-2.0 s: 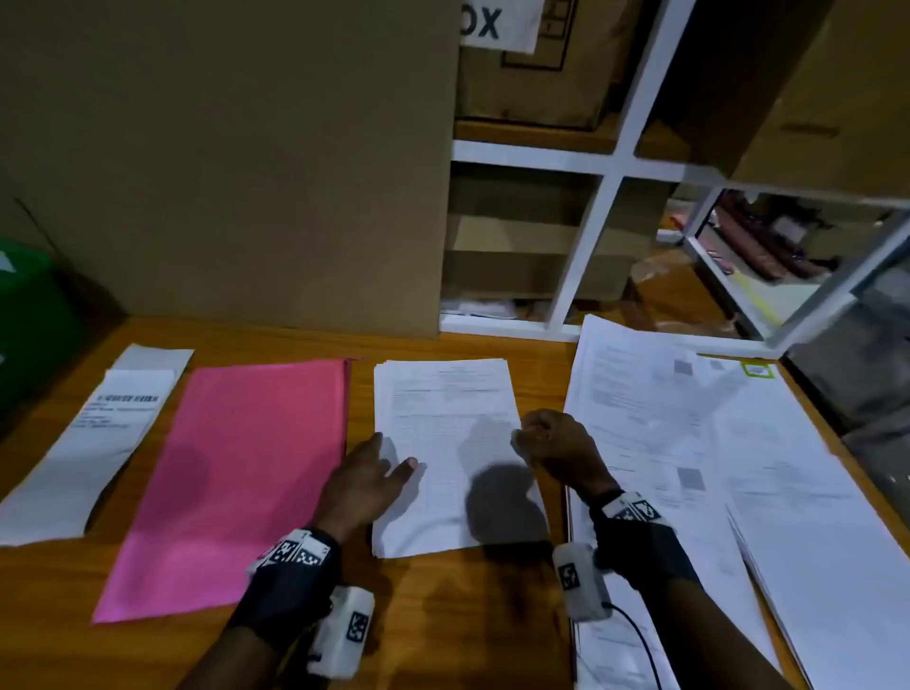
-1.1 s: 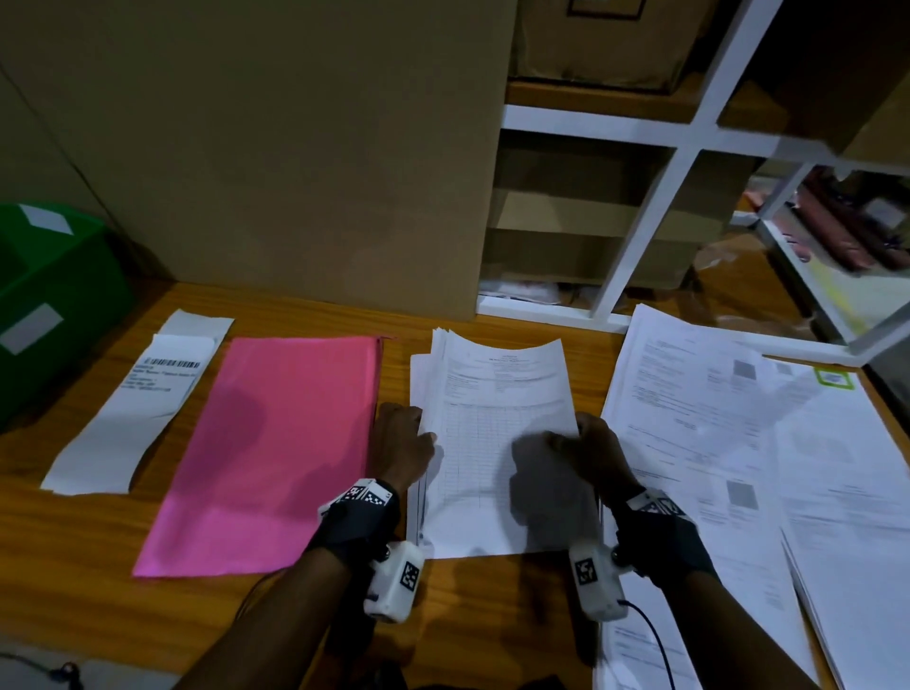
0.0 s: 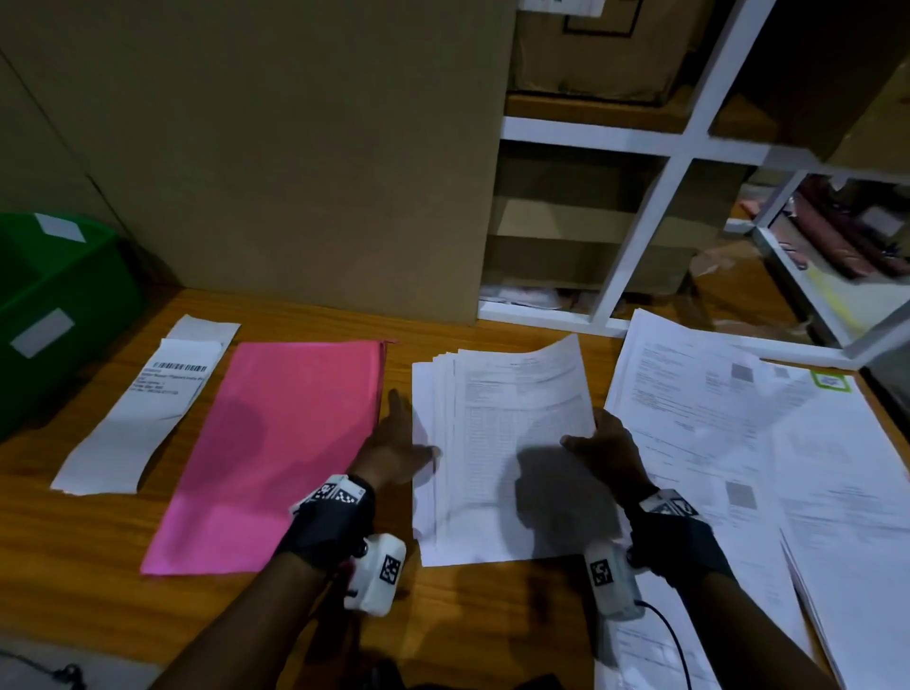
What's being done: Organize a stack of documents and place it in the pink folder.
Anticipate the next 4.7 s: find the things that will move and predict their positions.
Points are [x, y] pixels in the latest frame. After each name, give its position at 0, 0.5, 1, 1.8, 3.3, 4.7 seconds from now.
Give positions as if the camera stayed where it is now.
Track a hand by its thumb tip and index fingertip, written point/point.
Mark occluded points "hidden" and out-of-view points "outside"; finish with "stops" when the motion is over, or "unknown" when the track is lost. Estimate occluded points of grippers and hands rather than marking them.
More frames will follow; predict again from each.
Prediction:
stack of printed table sheets: [509, 452] [489, 451] [494, 415] [523, 331] [514, 333] [505, 366]
left hand: [437, 447]/[398, 391] [435, 461]/[378, 389] [435, 430]/[372, 372] [460, 328]/[460, 310] [396, 301]/[392, 283] [414, 343]/[417, 331]
right hand: [564, 437]/[575, 420] [525, 428]/[531, 416] [539, 414]/[532, 390] [581, 348]/[595, 321] [607, 358]/[622, 332] [610, 360]/[623, 335]

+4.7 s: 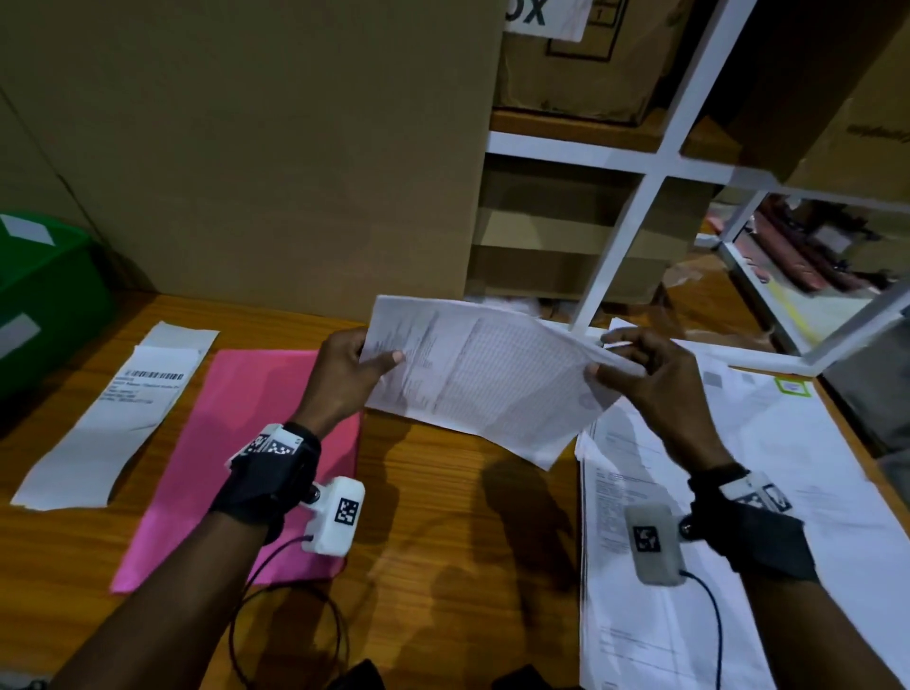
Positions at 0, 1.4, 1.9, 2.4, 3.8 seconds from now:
stack of printed table sheets: [491, 373] [522, 317] [525, 349] [526, 362] [447, 460]
left hand: [401, 350]/[403, 338] [453, 327]/[435, 277] [448, 372]/[459, 349] [414, 384]/[405, 365] [310, 458]/[316, 463]
right hand: [591, 366]/[603, 342] [573, 349]/[572, 333] [567, 373]/[568, 357] [571, 382]/[573, 365] [487, 450]/[485, 440]

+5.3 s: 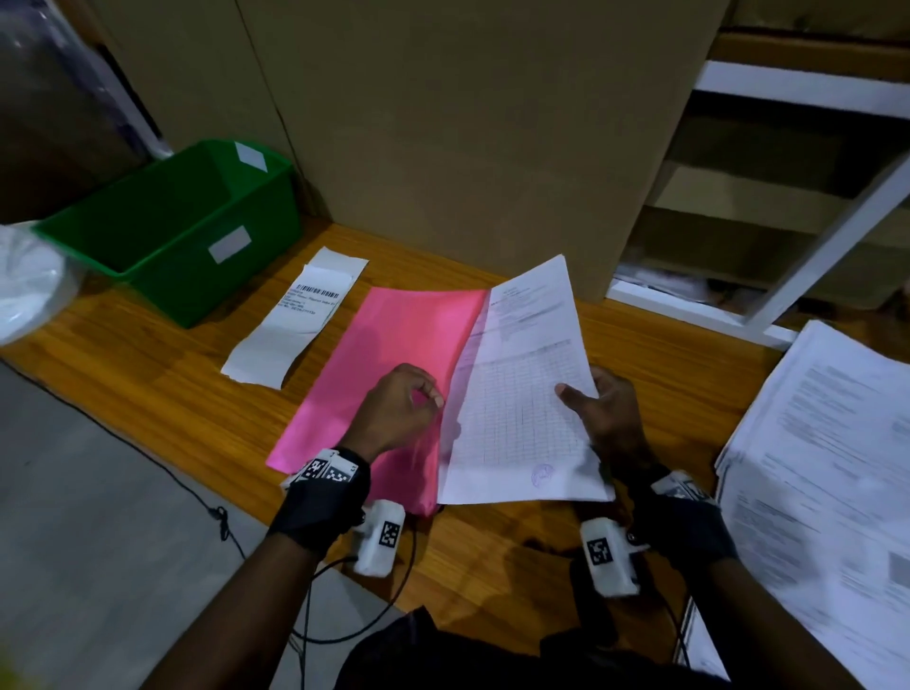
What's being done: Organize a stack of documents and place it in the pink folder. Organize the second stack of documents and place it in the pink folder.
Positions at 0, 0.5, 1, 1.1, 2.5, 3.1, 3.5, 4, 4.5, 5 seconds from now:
stack of printed table sheets: [519, 398] [512, 409] [495, 407] [500, 407] hidden hidden hidden hidden hidden hidden
stack of QR-code invoices with folded corner: [818, 583] [818, 583] [818, 583] [818, 583] [818, 583] outside hidden hidden [881, 434] outside
pink plastic folder: [387, 391] [409, 392] stops
left hand: [432, 405]/[441, 407] [468, 403]/[472, 405] [395, 399]/[369, 383] [395, 398]/[371, 388] [653, 499]/[638, 429] [767, 589]/[735, 514] [783, 560]/[785, 504] [692, 357]/[675, 325] [617, 349]/[622, 311] [625, 362]/[626, 339]
right hand: [560, 386]/[559, 375] [524, 402]/[525, 390] [507, 400]/[504, 391] [513, 397]/[513, 389] [782, 531]/[770, 516] [885, 687]/[891, 666] outside [909, 463]/outside [792, 429]/[812, 402] [755, 453]/[768, 430]

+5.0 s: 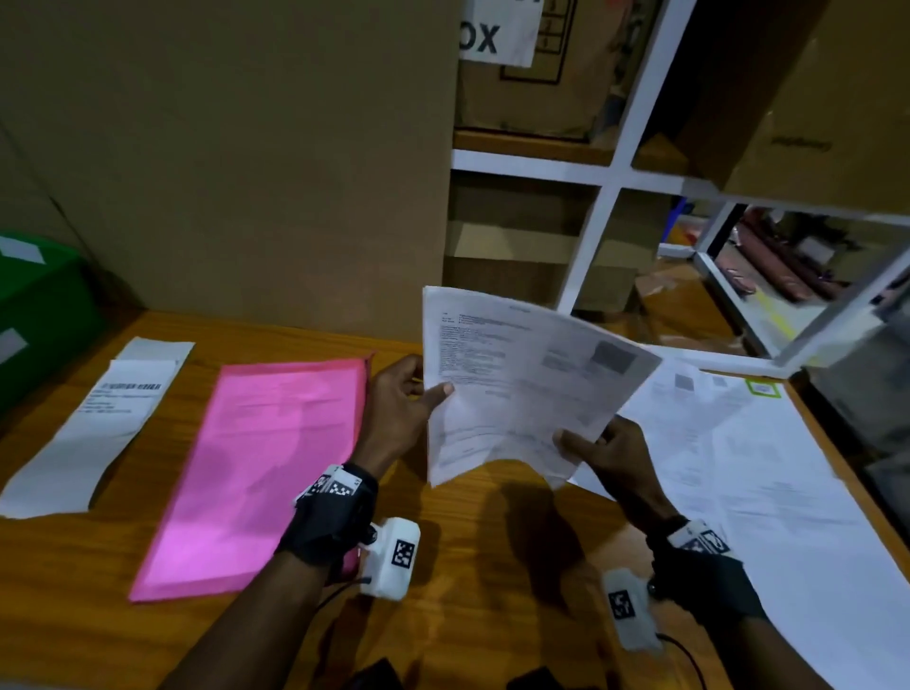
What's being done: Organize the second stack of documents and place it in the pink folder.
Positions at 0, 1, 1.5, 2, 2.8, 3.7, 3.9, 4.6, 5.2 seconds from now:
stack of QR-code invoices with folded corner: [523, 387] [496, 368] [490, 391] [490, 379] [518, 367] [487, 412] [481, 439] [439, 493] [403, 448]
left hand: [448, 384]/[445, 365] [397, 329]/[387, 299] [402, 384]/[400, 361] [400, 347]/[399, 324] [434, 313]/[380, 254] [384, 416]/[366, 414] [374, 485]/[333, 466] [302, 474]/[319, 470] [304, 482]/[318, 469]
right hand: [559, 433]/[563, 412] [600, 372]/[601, 363] [562, 416]/[567, 409] [598, 382]/[607, 369] [567, 358]/[568, 357] [530, 410]/[529, 391] [522, 428]/[516, 410] [474, 464]/[466, 446] [436, 427]/[427, 412]

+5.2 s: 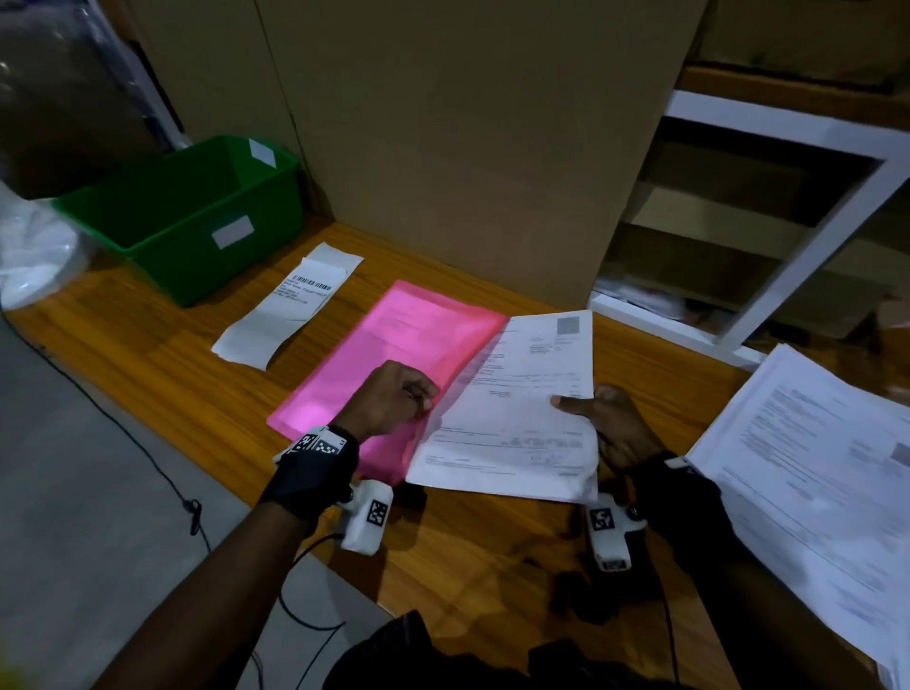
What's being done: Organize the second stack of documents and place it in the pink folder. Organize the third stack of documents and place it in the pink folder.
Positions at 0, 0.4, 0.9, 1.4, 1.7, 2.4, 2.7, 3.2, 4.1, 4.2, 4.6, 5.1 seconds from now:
stack of QR-code invoices with folded corner: [515, 410] [496, 410] [476, 404] [459, 409] [461, 409] hidden hidden hidden hidden hidden hidden hidden
stack of QR-code invoices: [818, 477] [818, 477] [818, 477] [818, 477] [818, 477] [818, 477] [818, 477] outside outside outside outside outside
left hand: [418, 408]/[433, 400] [434, 410]/[449, 399] [434, 416]/[452, 406] [435, 415]/[447, 405] [430, 420]/[447, 411] [581, 431]/[571, 430] [675, 464]/[661, 449] [769, 445]/[724, 425] [727, 413]/[736, 402] [709, 406]/[720, 390] [680, 335]/[704, 301] [633, 358]/[660, 325]
right hand: [554, 401]/[549, 382] [505, 400]/[506, 387] [471, 399]/[471, 394] [463, 405]/[466, 401] [463, 409]/[463, 407] [727, 491]/[715, 479] [822, 535]/[838, 534] [810, 549]/[840, 516] [878, 507]/outside [883, 488]/[904, 484] [891, 415]/[889, 397] [801, 433]/[832, 417]

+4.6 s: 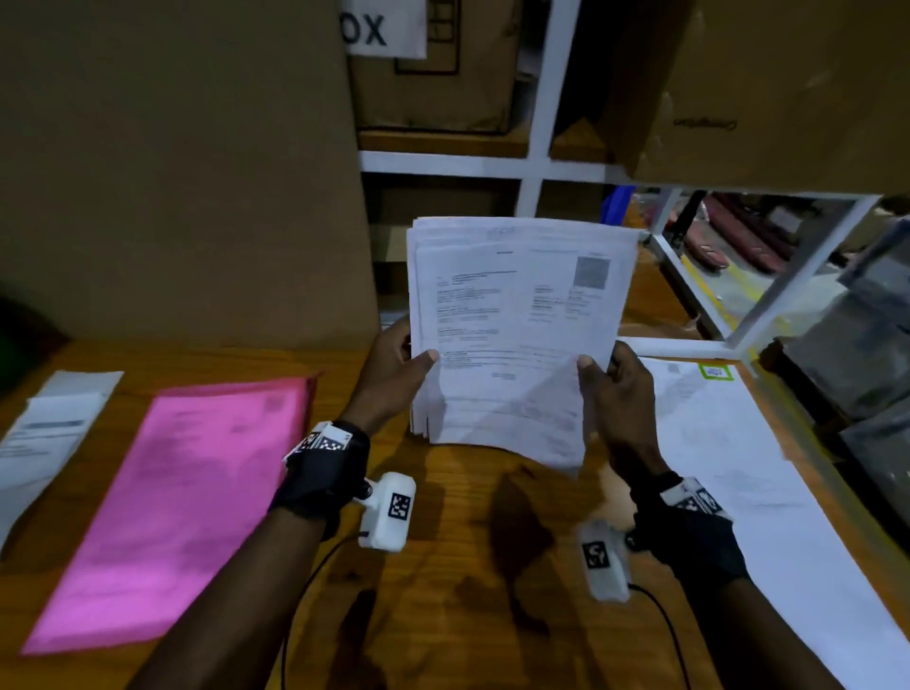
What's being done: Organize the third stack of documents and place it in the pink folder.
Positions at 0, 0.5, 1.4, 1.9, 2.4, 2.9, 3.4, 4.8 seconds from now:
stack of QR-code invoices: [512, 341] [494, 362] [425, 311] [463, 355] [469, 376] [467, 392] [474, 404] [458, 388]
left hand: [435, 347]/[441, 314] [409, 380]/[420, 344] [371, 361]/[374, 338] [315, 347]/[308, 320] [353, 362]/[357, 338] [368, 387]/[373, 363] [375, 409]/[373, 382] [372, 386]/[357, 359]
right hand: [583, 355]/[580, 342] [540, 391]/[553, 371] [511, 396]/[520, 369] [553, 390]/[560, 369] [552, 388]/[556, 378] [544, 407]/[570, 378] [556, 423]/[567, 394] [503, 378]/[501, 385]

